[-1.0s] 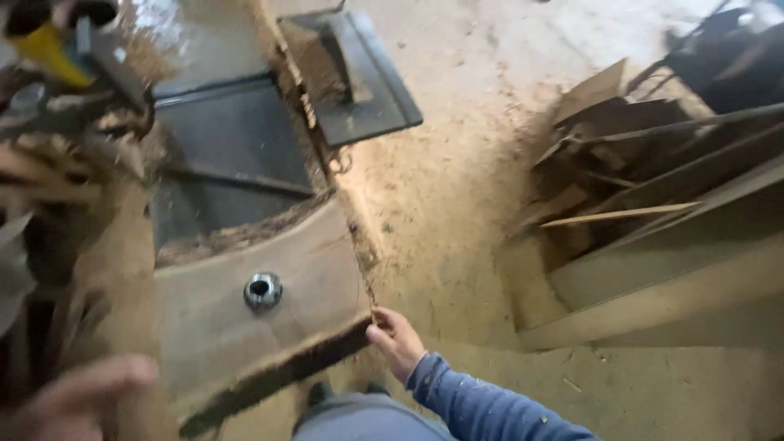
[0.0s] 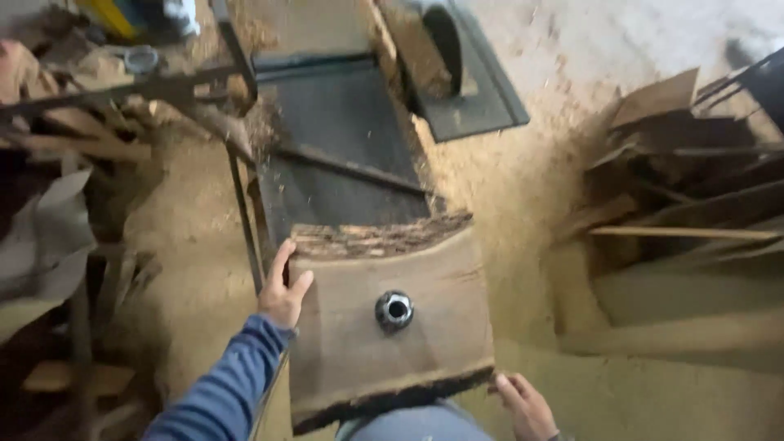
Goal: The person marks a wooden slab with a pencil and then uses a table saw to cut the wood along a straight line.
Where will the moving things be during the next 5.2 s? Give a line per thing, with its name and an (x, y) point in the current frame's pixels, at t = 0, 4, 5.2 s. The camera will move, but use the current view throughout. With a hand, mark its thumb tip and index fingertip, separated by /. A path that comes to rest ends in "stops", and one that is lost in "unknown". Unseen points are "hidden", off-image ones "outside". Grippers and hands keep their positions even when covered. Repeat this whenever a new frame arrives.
bark-edged wooden slab with metal flange: (390, 318) outside outside
left hand: (307, 278)/(290, 247) outside (528, 2)/(522, 29)
right hand: (501, 381)/(492, 382) outside outside

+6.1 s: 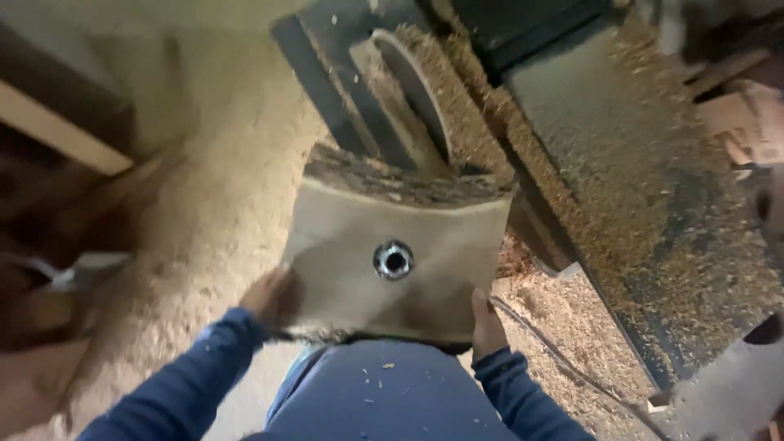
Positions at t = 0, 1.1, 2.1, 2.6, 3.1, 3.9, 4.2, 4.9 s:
bark-edged wooden slab with metal flange: (392, 251) (406, 265) (404, 249) (402, 243) (395, 235) (383, 229) (379, 226) (380, 215)
left hand: (290, 270)/(298, 278) (333, 281)/(332, 288) (336, 263)/(333, 288) (325, 258)/(329, 284) (320, 249)/(321, 283) (307, 245)/(306, 269) (309, 238)/(309, 261) (299, 231)/(297, 259)
right hand: (480, 292)/(464, 296) (483, 322)/(465, 325) (484, 308)/(469, 305) (481, 286)/(463, 293) (474, 298)/(449, 295) (471, 291)/(447, 286) (469, 290)/(445, 281) (460, 268)/(444, 257)

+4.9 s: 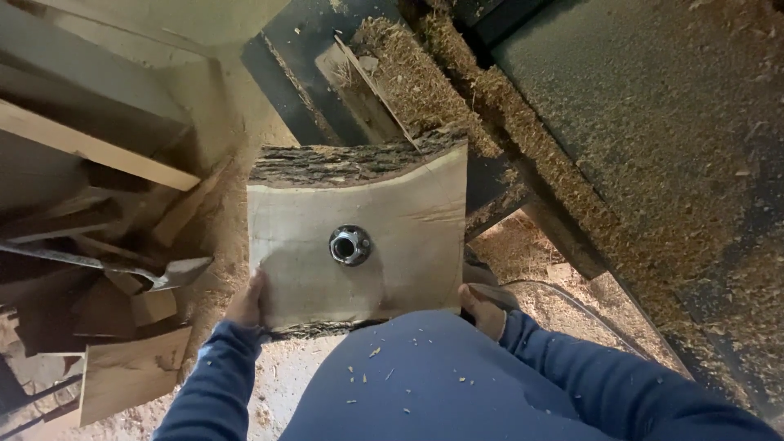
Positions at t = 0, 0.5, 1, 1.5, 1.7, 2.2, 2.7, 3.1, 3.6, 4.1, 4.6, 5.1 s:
bark-edged wooden slab with metal flange: (355, 236) (351, 231) (349, 226) (348, 223) (345, 221) (340, 214) (338, 219) (351, 228) (353, 233) (351, 234) (340, 220) (335, 213)
left hand: (269, 264)/(285, 283) (264, 256)/(285, 276) (257, 261)/(273, 275) (259, 257)/(273, 278) (267, 245)/(281, 271) (260, 239)/(276, 261) (241, 250)/(254, 279) (265, 257)/(273, 264) (268, 262)/(276, 269) (264, 265)/(274, 274) (256, 251)/(275, 264) (245, 251)/(264, 273)
right hand: (437, 293)/(432, 273) (441, 269)/(438, 290) (437, 285)/(429, 272) (458, 270)/(436, 265) (456, 278)/(442, 266) (434, 274)/(424, 259) (428, 266)/(427, 265) (419, 276)/(420, 273) (413, 302)/(444, 253) (391, 300)/(390, 284) (381, 282)/(380, 268) (372, 274)/(371, 260)

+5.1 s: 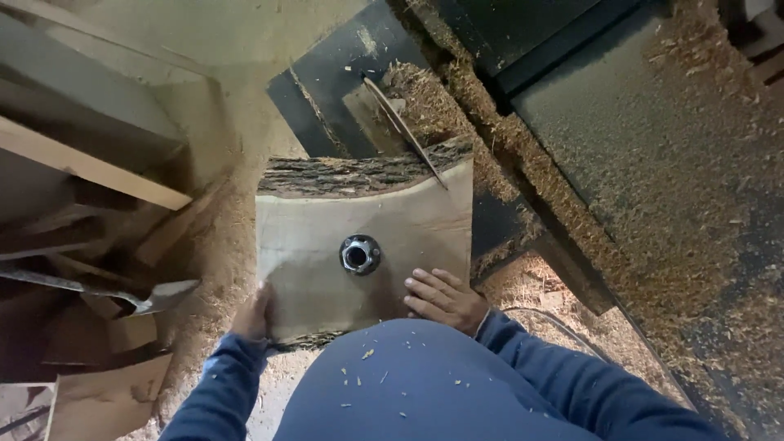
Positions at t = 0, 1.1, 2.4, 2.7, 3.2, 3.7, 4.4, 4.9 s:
bark-edged wooden slab with metal flange: (363, 246) (360, 236) (355, 226) (353, 224) (342, 219) (324, 217) (356, 278) (372, 299)
left hand: (266, 282)/(281, 304) (270, 271)/(286, 292) (270, 264)/(287, 288) (267, 260)/(284, 284) (270, 246)/(278, 263) (251, 247)/(260, 268) (278, 343)/(291, 344) (313, 377)/(325, 378)
right hand: (408, 311)/(407, 298) (413, 308)/(403, 292) (407, 294)/(399, 283) (403, 289)/(396, 278) (393, 275)/(386, 265) (377, 257)/(372, 253) (485, 249)/(476, 247) (446, 129)/(442, 117)

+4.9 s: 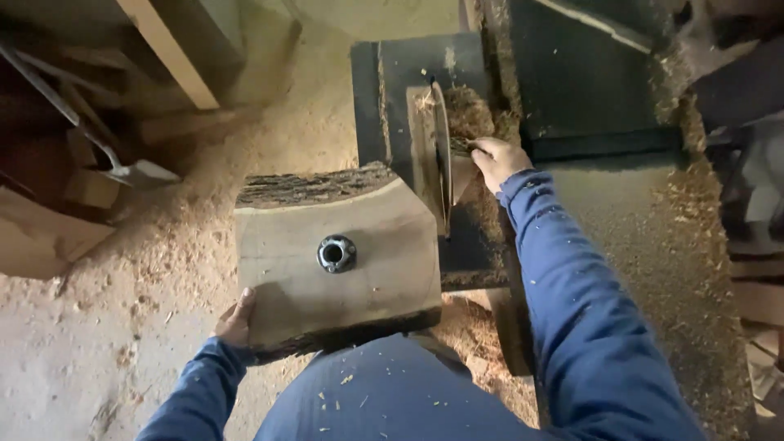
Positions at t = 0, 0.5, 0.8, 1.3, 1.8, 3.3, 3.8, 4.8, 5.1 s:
bark-edged wooden slab with metal flange: (337, 257) (337, 257) (335, 252) (336, 251) (335, 259) (359, 258) (358, 243) (357, 226) (357, 224)
triangular wood offcut: (463, 168) (471, 252) (475, 264) (596, 349) (617, 370) stops
left hand: (252, 290)/(259, 301) (254, 286)/(256, 297) (247, 274)/(253, 285) (248, 272)/(251, 281) (257, 290)/(261, 303) (267, 264)/(266, 284) (269, 250)/(270, 274) (264, 235)/(260, 256) (263, 233)/(256, 255)
right hand: (474, 153)/(475, 144) (472, 264)/(492, 252) (455, 274)/(493, 269) (560, 351)/(594, 343) (434, 314)/(452, 298) (412, 340)/(406, 323) (417, 322)/(405, 304) (404, 309)/(406, 284) (401, 303)/(404, 281)

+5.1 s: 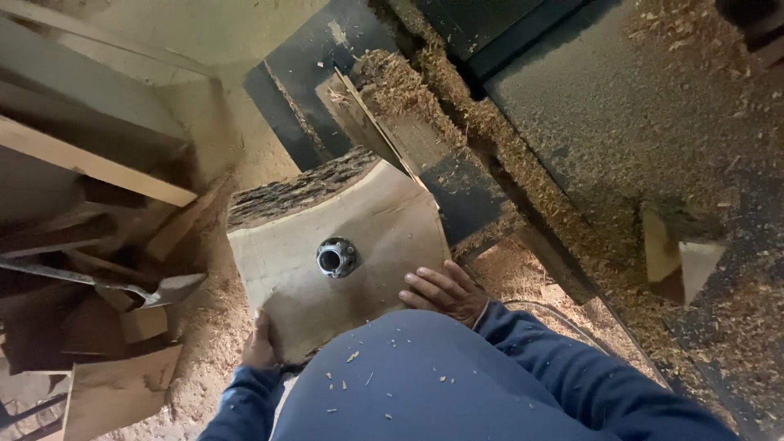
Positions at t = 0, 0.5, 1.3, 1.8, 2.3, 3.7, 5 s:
bark-edged wooden slab with metal flange: (337, 255) (334, 251) (331, 248) (331, 245) (327, 244) (331, 245) (325, 239)
left hand: (261, 311)/(273, 328) (256, 305)/(279, 321) (256, 304)/(269, 319) (256, 303)/(272, 319) (255, 298)/(270, 313) (258, 294)/(271, 301) (264, 283)/(274, 294)
right hand: (414, 311)/(402, 292) (413, 308)/(399, 287) (410, 299)/(396, 281) (407, 298)/(394, 277) (411, 295)/(391, 276) (363, 313)/(363, 285) (359, 308)/(361, 281)

